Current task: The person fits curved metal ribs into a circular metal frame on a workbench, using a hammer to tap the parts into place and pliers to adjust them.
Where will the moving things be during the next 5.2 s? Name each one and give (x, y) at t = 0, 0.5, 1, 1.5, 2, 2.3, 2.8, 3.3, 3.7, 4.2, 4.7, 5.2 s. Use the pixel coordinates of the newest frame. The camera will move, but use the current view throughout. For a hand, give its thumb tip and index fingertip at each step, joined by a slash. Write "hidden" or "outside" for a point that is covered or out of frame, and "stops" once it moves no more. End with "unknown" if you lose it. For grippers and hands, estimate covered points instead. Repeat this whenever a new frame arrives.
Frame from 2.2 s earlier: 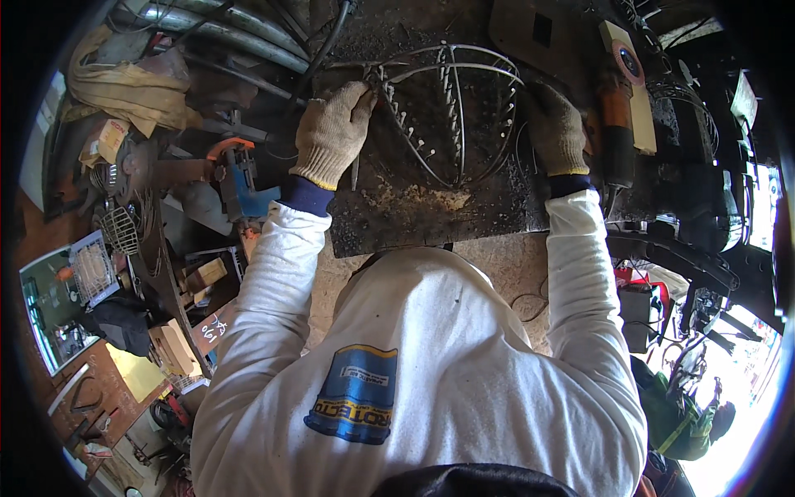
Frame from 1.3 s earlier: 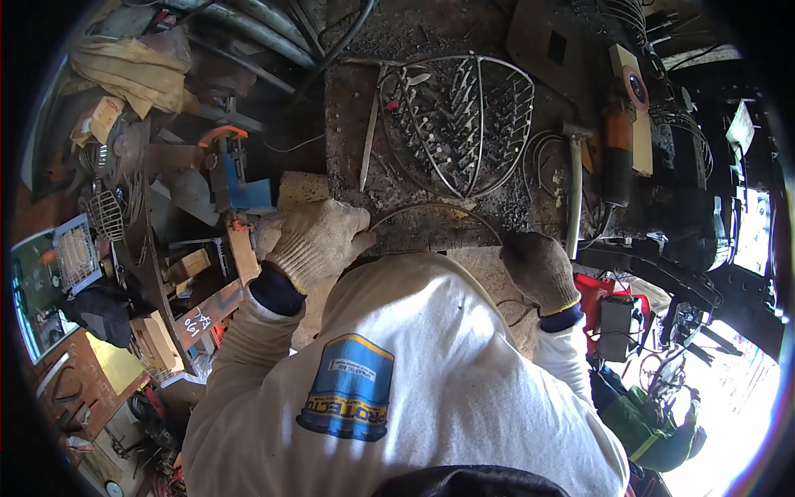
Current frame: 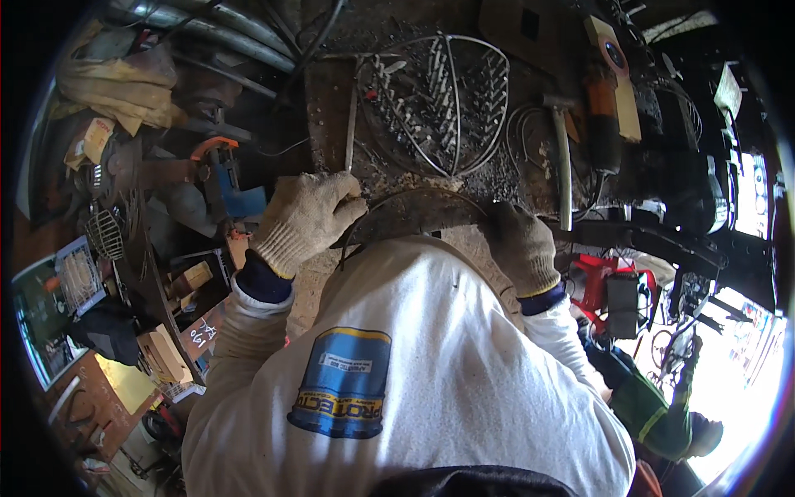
T-shaped metal tool: (353, 106) (353, 106) (353, 106) (353, 106) (353, 106) (353, 106) (347, 85) (356, 107) stops
left hand: (360, 207)/(351, 195) (359, 180)/(360, 164) outside (405, 22)/(414, 9) (368, 69)/(374, 61) (369, 69)/(369, 61) (354, 123)/(338, 99) (377, 71)/(372, 61) (370, 66)/(376, 64) (365, 64)/(374, 60) stops
right hand: (484, 220)/(493, 213) (519, 189)/(537, 159) (467, 169)/(476, 158) (463, 172)/(468, 165) (467, 169)/(464, 169) (470, 168)/(464, 168) (468, 171)/(464, 171) (469, 169)/(462, 168) (469, 169)/(465, 168) (468, 168)/(464, 165) (476, 157)/(467, 154) (477, 159)/(469, 155)

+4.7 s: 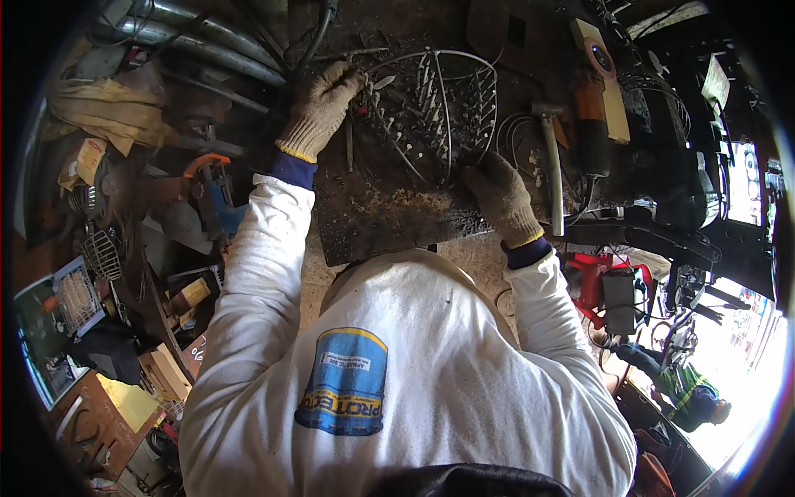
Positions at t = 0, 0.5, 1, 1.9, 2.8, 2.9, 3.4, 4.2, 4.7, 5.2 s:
round wire frame with curved ribs: (434, 116) (436, 115) (438, 115) (445, 121) (438, 144) (439, 159) (429, 160) (435, 166) stops
metal-handled hammer: (553, 158) (553, 158) (553, 158) (553, 158) (553, 158) (553, 158) (546, 123) (588, 90) (502, 73) (481, 61)
left hand: (356, 79)/(362, 73) (356, 80)/(361, 74) (363, 77)/(368, 77) (383, 84)/(384, 79) (370, 108)/(365, 98) (369, 115)/(365, 108) (360, 129)/(359, 119) (373, 140)/(376, 123) (371, 145)/(368, 123) (371, 148)/(360, 129)
right hand: (467, 169)/(459, 166) (469, 171)/(461, 167) (479, 162)/(469, 160) (511, 90)/(493, 93) (510, 103)/(504, 114) (508, 120)/(505, 129) (509, 148)/(515, 139) (561, 107)/(569, 88) (508, 60)/(506, 39) (502, 57)/(498, 36)

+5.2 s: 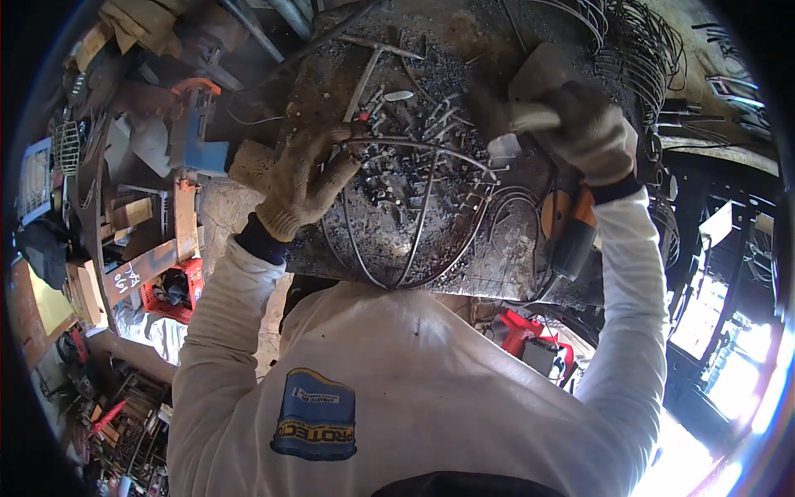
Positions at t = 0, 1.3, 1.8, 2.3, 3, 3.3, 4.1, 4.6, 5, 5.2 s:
metal-handled hammer: (512, 119) (570, 122) (552, 134) (549, 190) (560, 146) (521, 119) (541, 128) (569, 117) (601, 175) (587, 167)
left hand: (354, 163)/(351, 140) (354, 166)/(354, 143) (353, 165)/(354, 142) (353, 164)/(357, 152) (352, 168)/(353, 148) (353, 166)/(360, 150) (355, 166)/(358, 146) (354, 163)/(355, 144) (366, 169)/(369, 144) (365, 171)/(375, 162)
right hand: (536, 130)/(545, 109) (552, 109)/(563, 90) (542, 114)/(551, 100) (537, 127)/(551, 115) (543, 129)/(555, 108) (531, 119)/(540, 102) (538, 118)/(544, 96) (558, 115)/(569, 95) (571, 151)/(577, 136) (558, 144)/(564, 128)

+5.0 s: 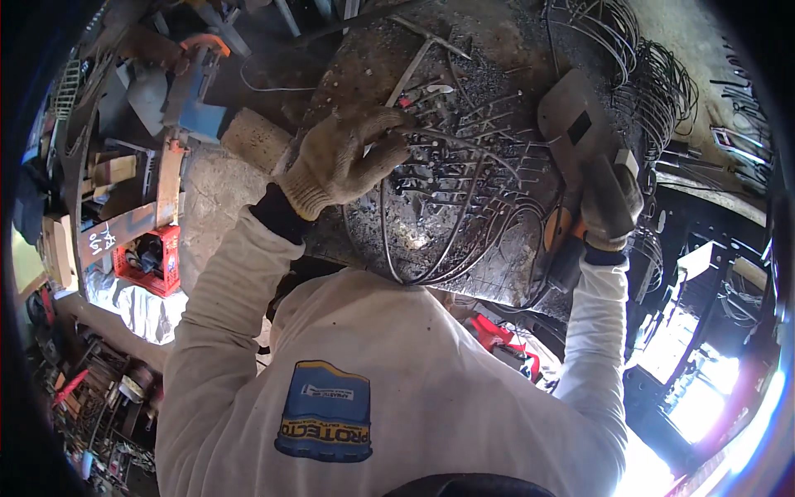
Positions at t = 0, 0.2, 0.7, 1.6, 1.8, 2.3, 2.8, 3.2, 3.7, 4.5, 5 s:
round wire frame with curved ribs: (441, 209) (442, 207) (440, 205) (430, 206) (428, 205) (426, 200) (459, 159) (461, 148) stops
metal-handled hammer: (609, 199) (598, 190) (573, 186) (505, 44) (521, 76) stops
T-shaped metal tool: (411, 70) (411, 70) (411, 70) (411, 70) (411, 70) (411, 70) (411, 70) (411, 70) (411, 70) (411, 70) (405, 86)
left hand: (393, 153)/(406, 128) (392, 156)/(410, 147) (402, 154)/(403, 122) (386, 148)/(392, 122) (392, 141)/(400, 124) (400, 127)/(400, 117) (434, 76)/(436, 67) (422, 64)/(431, 48) (406, 66)/(415, 54) (412, 69)/(412, 55) (365, 125)/(354, 106)
right hand: (584, 172)/(593, 160) (573, 163)/(582, 150) (554, 158)/(567, 140) (520, 66)/(526, 59) (567, 101)/(573, 90) (422, 273)/(417, 273) (458, 234)/(454, 233) (458, 224)/(450, 223) (453, 223)/(447, 226) (456, 223)/(449, 227) (447, 233)/(449, 225)

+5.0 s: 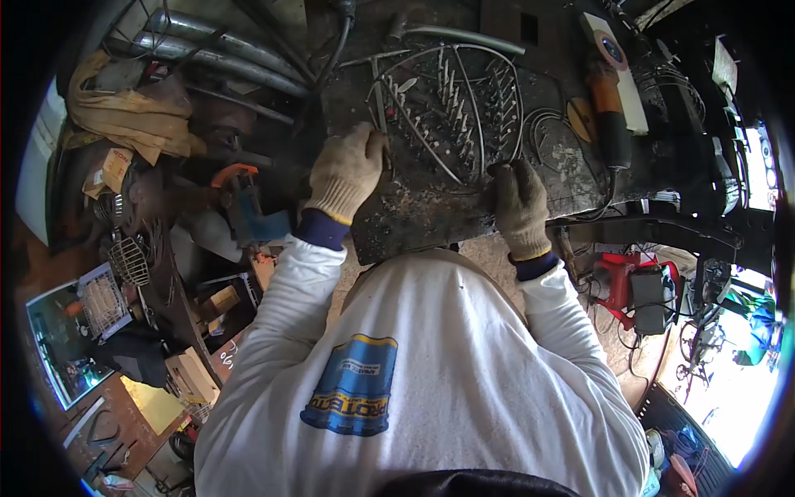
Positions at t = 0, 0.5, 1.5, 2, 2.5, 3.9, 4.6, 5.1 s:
T-shaped metal tool: (379, 102) (383, 103) (360, 83) (368, 65) stops
left hand: (382, 146)/(366, 139) (394, 161)/(371, 143) (374, 130)/(357, 109) (398, 149)/(386, 120) (397, 156)/(378, 127) (397, 71)/(400, 75) (376, 88)/(378, 81) (374, 93)/(375, 83)
right hand: (496, 181)/(492, 174) (504, 172)/(502, 168) (506, 160)/(505, 161) (502, 156)/(503, 161) (500, 164)/(499, 167) (493, 162)/(497, 164) (489, 160)/(495, 163) (484, 176)/(491, 173)

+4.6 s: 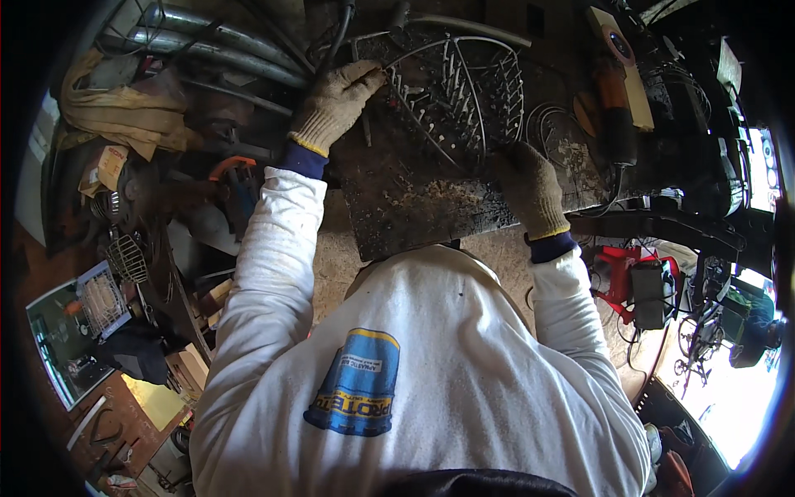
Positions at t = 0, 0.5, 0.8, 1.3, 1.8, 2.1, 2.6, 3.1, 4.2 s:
left hand: (376, 79)/(378, 71) (374, 83)/(375, 73) (372, 80)/(368, 75) (386, 65)/(385, 53) (385, 68)/(386, 64) (385, 70)/(374, 59) (430, 174)/(390, 120) (423, 180)/(388, 141) (441, 184)/(422, 153)
right hand: (494, 154)/(499, 156) (488, 169)/(495, 167) (479, 171)/(489, 164) (472, 173)/(485, 169) (471, 174)/(486, 171) (470, 174)/(488, 171) (491, 162)/(526, 110) (495, 167)/(514, 117) (511, 166)/(524, 133)

